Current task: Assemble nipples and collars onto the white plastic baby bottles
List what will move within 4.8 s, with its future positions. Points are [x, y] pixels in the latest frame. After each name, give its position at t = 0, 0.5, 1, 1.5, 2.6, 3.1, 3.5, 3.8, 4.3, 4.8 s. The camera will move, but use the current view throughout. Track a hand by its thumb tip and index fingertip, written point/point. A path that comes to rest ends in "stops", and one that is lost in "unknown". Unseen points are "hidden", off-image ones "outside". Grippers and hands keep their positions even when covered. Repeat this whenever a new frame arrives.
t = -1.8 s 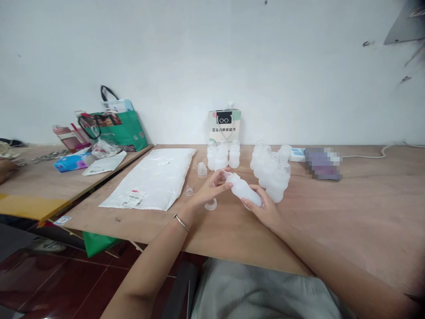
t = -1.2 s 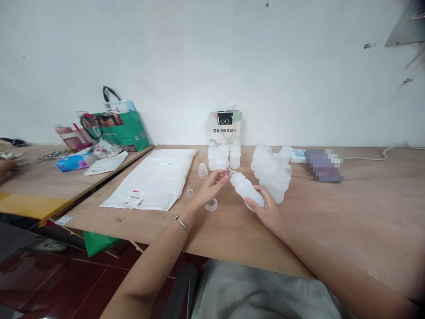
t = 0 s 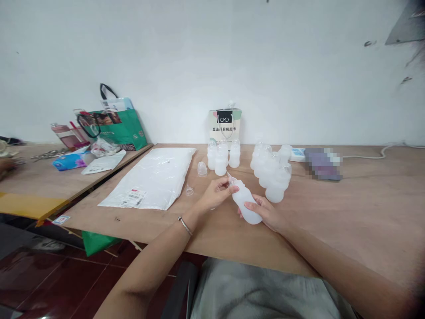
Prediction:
white plastic baby bottle: [247, 205] [246, 199] [244, 199] [246, 201] [240, 167] [236, 166] stops
bottle collar with clear nipple: [236, 185] [240, 179] [237, 181] [238, 182] [234, 153] stops
clear dome bottle cap: [202, 167] [201, 161] [202, 148] [233, 173] [232, 148] [234, 149] stops
translucent collar ring: [212, 204] [212, 204] [212, 204] [212, 204] [212, 204] [212, 204] [212, 204] [212, 204] [211, 203] [230, 189]
clear silicone nipple: [189, 191] [189, 191] [189, 191] [189, 191] [189, 191] [189, 191] [189, 191] [189, 191] [190, 190] [201, 176]
left hand: [239, 186]/[241, 187] [206, 158]/[207, 154] [209, 153]/[203, 143] [235, 177]/[238, 165] [235, 160]/[231, 140] [240, 160]/[239, 145] [245, 157]/[235, 137] [216, 149]/[212, 157] [191, 192]/[197, 187] [201, 181]/[208, 175]
right hand: [244, 203]/[240, 205] [243, 200]/[239, 192] [241, 203]/[236, 190] [242, 202]/[238, 192] [248, 191]/[247, 183] [243, 195]/[243, 190] [243, 196]/[242, 191] [240, 200]/[240, 197] [208, 209]/[209, 190] [233, 184]/[226, 186]

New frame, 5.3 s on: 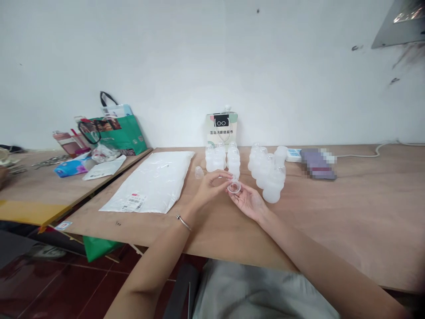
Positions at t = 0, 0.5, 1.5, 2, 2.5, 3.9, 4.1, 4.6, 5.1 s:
white plastic baby bottle: [280, 155] [280, 155] [280, 155] [280, 155] [280, 155] [280, 155] [270, 161] [233, 182] [230, 187]
translucent collar ring: [234, 187] [233, 186] [232, 192] [232, 190] [226, 187] [226, 194] [225, 191] [216, 178] [220, 173]
clear silicone nipple: [229, 180] [231, 185] [232, 192] [232, 190] [225, 186] [225, 192] [224, 189] [216, 177] [219, 174]
left hand: [232, 182]/[234, 180] [236, 198]/[236, 185] [238, 199]/[235, 187] [239, 197]/[234, 186] [232, 193]/[229, 183] [232, 199]/[230, 191] [231, 197]/[229, 190] [223, 182]/[219, 179] [219, 173]/[221, 174]
right hand: [238, 184]/[233, 180] [239, 180]/[232, 181] [230, 194]/[229, 187] [230, 194]/[230, 188] [233, 187]/[234, 189] unknown

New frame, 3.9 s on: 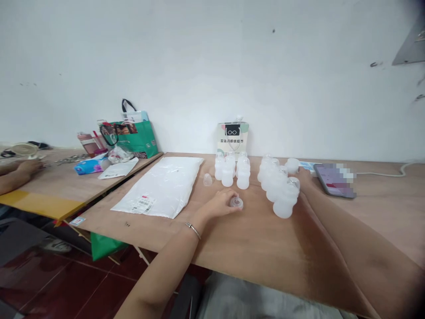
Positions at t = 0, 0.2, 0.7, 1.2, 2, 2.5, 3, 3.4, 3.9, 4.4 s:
white plastic baby bottle: [290, 167] [275, 176] [246, 191] [241, 196] [244, 202] [245, 201] [248, 200] [243, 200] [243, 200] [245, 207]
translucent collar ring: [236, 203] [236, 200] [228, 186] [232, 181] [238, 183] [241, 183] [244, 183] [235, 185] [235, 186] [238, 189]
clear silicone nipple: [236, 201] [235, 198] [227, 184] [230, 182] [237, 176] [240, 177] [242, 176] [232, 181] stops
left hand: [242, 209]/[240, 200] [242, 206]/[239, 199] [233, 190]/[229, 187] [230, 181]/[232, 182] [235, 186]/[239, 176] [232, 183]/[232, 176] [229, 179]/[230, 178] [238, 186]/[237, 185] [239, 186]/[239, 185] [238, 187]/[241, 187]

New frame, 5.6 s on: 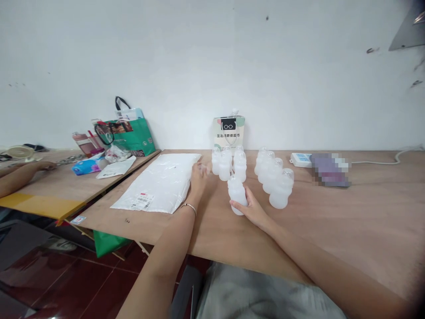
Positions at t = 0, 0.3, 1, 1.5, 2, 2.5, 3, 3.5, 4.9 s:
clear dome bottle cap: [205, 168] [218, 168] [232, 175] [235, 177] [235, 177] [234, 177] [233, 176] [227, 175] hidden
left hand: [206, 169]/[203, 163] [219, 171]/[214, 162] [242, 193]/[233, 168] [243, 195]/[237, 172] [240, 185]/[242, 177] [240, 185]/[243, 178] [234, 175]/[239, 178] [223, 170]/[231, 175] unknown
right hand: [232, 201]/[233, 187] [231, 202]/[234, 193] [233, 202]/[237, 195] [235, 203]/[238, 195] [232, 199]/[236, 185] [232, 199]/[235, 183] [232, 199]/[233, 183] [229, 198]/[230, 187] [231, 197]/[236, 181]

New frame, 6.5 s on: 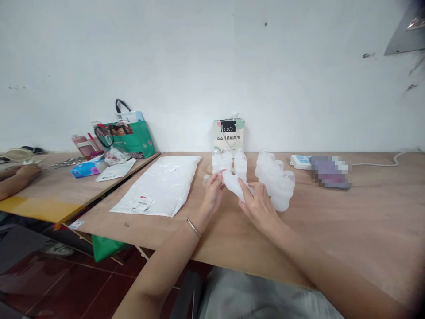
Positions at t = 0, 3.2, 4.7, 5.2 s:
white plastic baby bottle: [237, 186] [290, 161] stops
white plastic baby bottle: [226, 165] [228, 171] [251, 201] [247, 202]
translucent collar ring: [222, 176] [235, 186] stops
clear dome bottle cap: hidden [227, 157] hidden [209, 177]
left hand: [223, 174]/[226, 172] [231, 163]/[221, 154] unknown
right hand: [244, 196]/[238, 179] [299, 166]/[309, 166] [243, 196]/[240, 188] [245, 188]/[236, 195]

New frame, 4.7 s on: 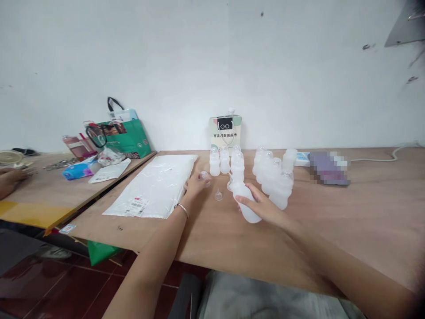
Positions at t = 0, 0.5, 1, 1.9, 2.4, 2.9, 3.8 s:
white plastic baby bottle: [247, 203] [243, 204] [238, 201] [233, 210] [269, 186] [298, 168] [298, 168]
translucent collar ring: [236, 184] [232, 183] [227, 181] [214, 172] [224, 178] [225, 180] [240, 193]
clear silicone nipple: [232, 177] [229, 178] [224, 177] [211, 170] [224, 176] [225, 178] [204, 173]
right hand: [239, 197]/[237, 189] [241, 189]/[232, 196] [245, 188]/[232, 194] [237, 218]/[233, 200] unknown

